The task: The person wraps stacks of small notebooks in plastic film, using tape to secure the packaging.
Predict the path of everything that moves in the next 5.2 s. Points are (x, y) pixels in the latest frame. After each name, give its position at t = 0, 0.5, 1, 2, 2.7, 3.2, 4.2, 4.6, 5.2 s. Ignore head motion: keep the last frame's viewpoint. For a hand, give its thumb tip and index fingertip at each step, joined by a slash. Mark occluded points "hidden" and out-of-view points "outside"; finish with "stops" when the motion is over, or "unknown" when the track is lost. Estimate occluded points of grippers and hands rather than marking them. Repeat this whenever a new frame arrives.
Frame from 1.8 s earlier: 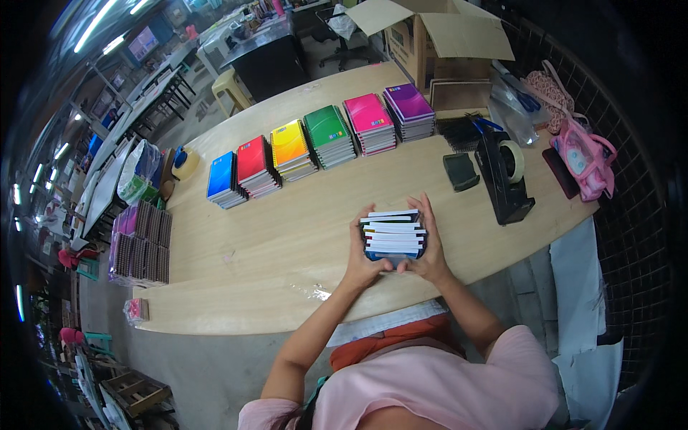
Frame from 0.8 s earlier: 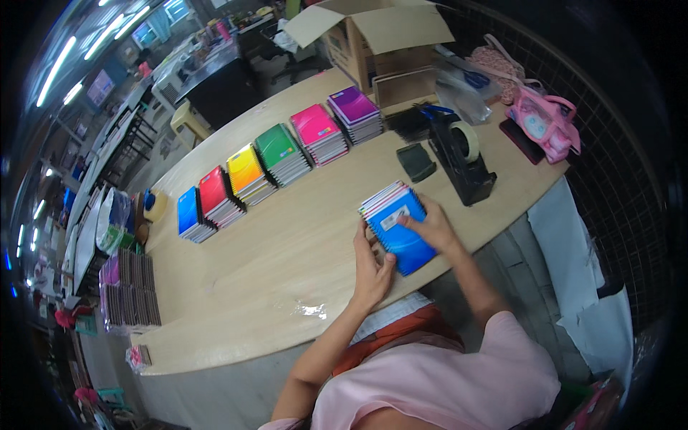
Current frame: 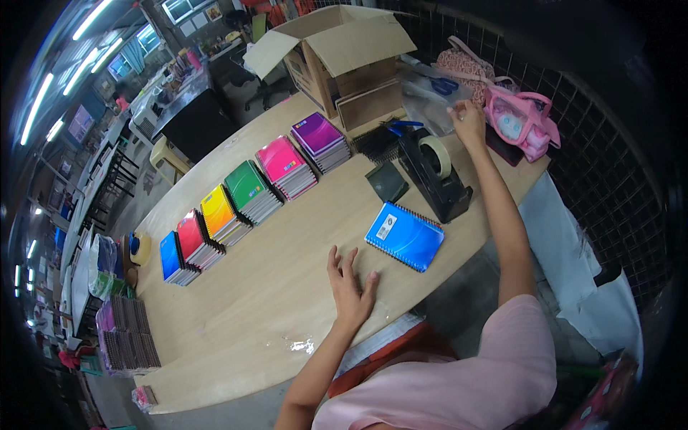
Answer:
bundle of clear plastic sheets: (430, 103) (436, 101) (269, 289) (284, 306) (284, 308) (430, 84) (388, 117) stops
single clear plastic wrapping sheet: hidden hidden hidden hidden (257, 331) (259, 332) (260, 333) (321, 301) (322, 309)
left hand: (372, 274)/(354, 249) (357, 273)/(332, 253) (290, 318)/(278, 312) (271, 332)/(269, 328) (247, 377)/(231, 366) (236, 382)/(216, 367) (271, 340)/(249, 327) (354, 335)/(335, 303) (353, 327)/(324, 276)
right hand: (447, 109)/(457, 100) (458, 85)/(455, 80) (317, 303)/(313, 290) (322, 308)/(313, 272) (262, 330)/(259, 330) (461, 73)/(461, 69) (389, 224)/(380, 196) (387, 226)/(394, 205) (385, 234)/(388, 219)

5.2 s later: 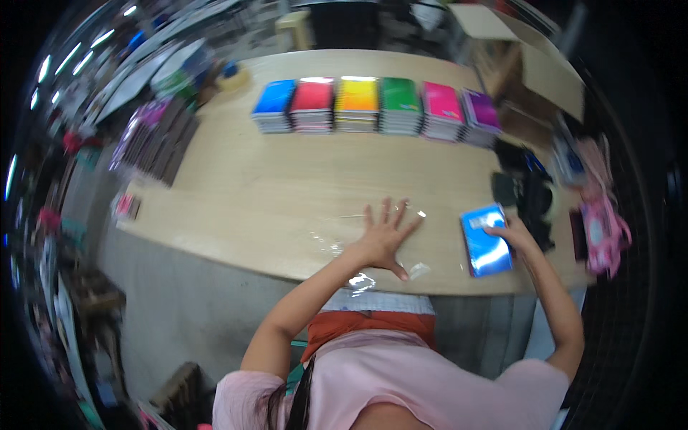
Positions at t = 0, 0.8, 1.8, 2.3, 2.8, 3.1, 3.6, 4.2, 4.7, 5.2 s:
stack of small spiral notebooks with blue cover: (486, 240) (457, 199) (420, 213) (419, 223) (420, 228) (419, 230) (441, 215) (425, 213) (423, 217) (419, 218)
single clear plastic wrapping sheet: (371, 242) (413, 208) (402, 237) (402, 237) (402, 237) (400, 229) (406, 225) (420, 229) stops
left hand: (403, 277)/(421, 219) (431, 267)/(424, 194) (415, 232)/(396, 186) (423, 242)/(408, 197) (409, 235)/(399, 205) (398, 213)/(411, 206) (410, 173)/(421, 153) (390, 262)/(369, 214) stops
right hand: (487, 232)/(491, 224) (468, 197)/(458, 185) (418, 238)/(442, 192) (415, 245)/(441, 203) (418, 253)/(440, 214) (421, 257)/(438, 214) (471, 184)/(439, 187) (399, 204)/(405, 189) (396, 208)/(404, 193) (391, 210)/(400, 195)

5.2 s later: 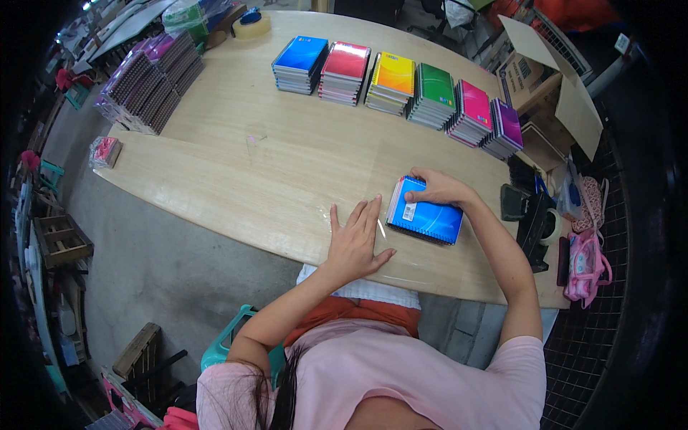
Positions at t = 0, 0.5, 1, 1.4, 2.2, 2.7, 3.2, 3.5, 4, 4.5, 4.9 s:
stack of small spiral notebooks with blue cover: (425, 211) (426, 208) (442, 217) stops
single clear plastic wrapping sheet: (411, 220) (412, 220) (398, 226) (391, 211) (389, 221) (402, 210) (402, 201) (401, 198) (399, 201) (399, 204) (406, 205)
left hand: (391, 251)/(378, 198) (393, 252)/(381, 200) (356, 281)/(372, 271) (362, 229)/(376, 203) (348, 290)/(378, 264) (368, 200)/(370, 185) (435, 261)/(452, 222) (434, 262)/(451, 223) (434, 267)/(451, 227) (434, 280)/(451, 239) (431, 277)/(447, 238)
right hand: (402, 199)/(409, 183) (405, 198)/(416, 175) (410, 315)/(427, 274) (435, 253)/(452, 236) (418, 307)/(427, 279) (478, 241)/(479, 238) (483, 205)/(482, 208) (441, 159)/(440, 166) (425, 161)/(426, 192) (421, 173)/(421, 191) (503, 215)/(488, 195)

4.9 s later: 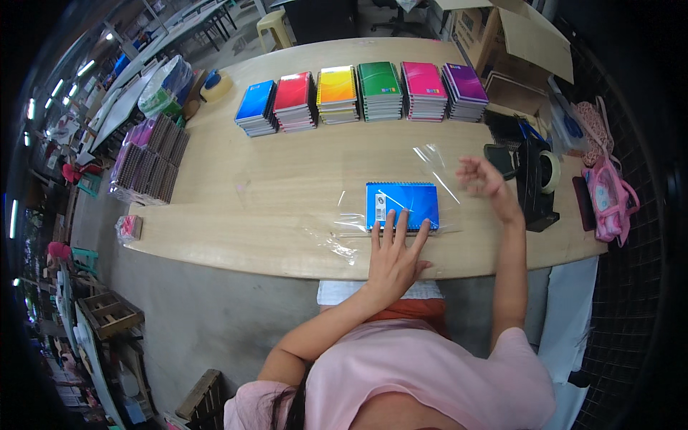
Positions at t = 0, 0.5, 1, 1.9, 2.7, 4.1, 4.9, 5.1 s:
stack of small spiral notebooks with blue cover: (402, 207) (402, 207) (402, 207) (394, 209) (388, 210) (407, 182) stops
single clear plastic wrapping sheet: (402, 200) (401, 200) (399, 198) (392, 205) (387, 201) (402, 171) (402, 179) (406, 179)
left hand: (428, 263)/(428, 220) (425, 259)/(436, 219) (424, 256)/(436, 219) (425, 246)/(420, 213) (414, 238)/(420, 215) (428, 199)/(431, 174) (423, 206)/(410, 178) (421, 203)/(406, 176)
right hand: (477, 178)/(460, 163) (459, 171)/(464, 161) (401, 167)/(403, 156) (407, 193)/(401, 189) (408, 194)/(403, 190) (429, 161)/(427, 156) (423, 174)/(420, 172) (421, 178)/(420, 177)

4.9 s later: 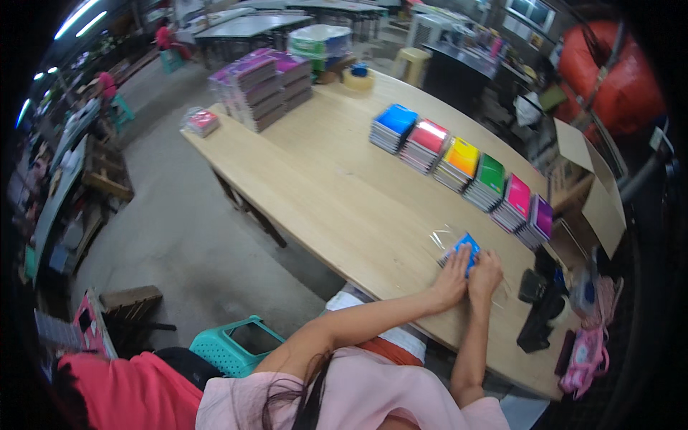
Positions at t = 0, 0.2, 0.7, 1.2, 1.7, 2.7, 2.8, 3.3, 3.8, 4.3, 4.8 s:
single clear plastic wrapping sheet: (461, 256) (466, 258) (464, 259) (464, 257) (466, 258) (465, 259) (464, 258) (464, 257) (471, 266) stops
piece of clear tape: hidden hidden hidden hidden hidden hidden hidden hidden hidden (519, 348) (473, 255)
left hand: (462, 285)/(466, 259) (464, 281)/(467, 255) (464, 283)/(472, 257) (467, 280)/(475, 252) (464, 271)/(484, 255) (464, 283)/(481, 261) (464, 285)/(479, 263) (456, 283)/(471, 263) (458, 285)/(474, 267) (455, 285)/(473, 267) (453, 301)/(476, 270)
right hand: (479, 262)/(477, 258) (477, 264)/(477, 262) (475, 261)/(475, 262) (470, 265)/(472, 259) (450, 274)/(460, 255) (461, 285)/(486, 264) (462, 284)/(489, 263) (475, 290)/(500, 273) (547, 336)/(543, 336) (527, 351)/(523, 350) (474, 255)/(476, 258)

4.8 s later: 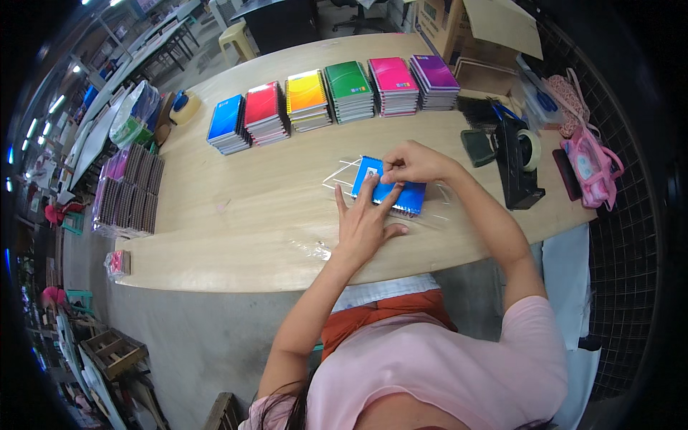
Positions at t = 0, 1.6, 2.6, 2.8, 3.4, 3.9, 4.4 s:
stack of small spiral notebooks with blue cover: (388, 187) (394, 193) (398, 194) (393, 196) (394, 197) (404, 196) (400, 194)
single clear plastic wrapping sheet: (387, 188) (396, 190) (399, 192) (394, 191) (397, 194) stops
left hand: (405, 231)/(400, 185) (406, 226)/(358, 185) (391, 233)/(396, 194) (384, 236)/(389, 189) (400, 215)/(403, 190) (416, 209)/(409, 189) (413, 221)/(409, 189)
right hand: (384, 175)/(391, 175) (384, 218)/(407, 160) (417, 124)/(412, 95) (431, 193)/(410, 170) (435, 183)/(416, 159) (426, 158)/(424, 135) (456, 175)/(429, 153)

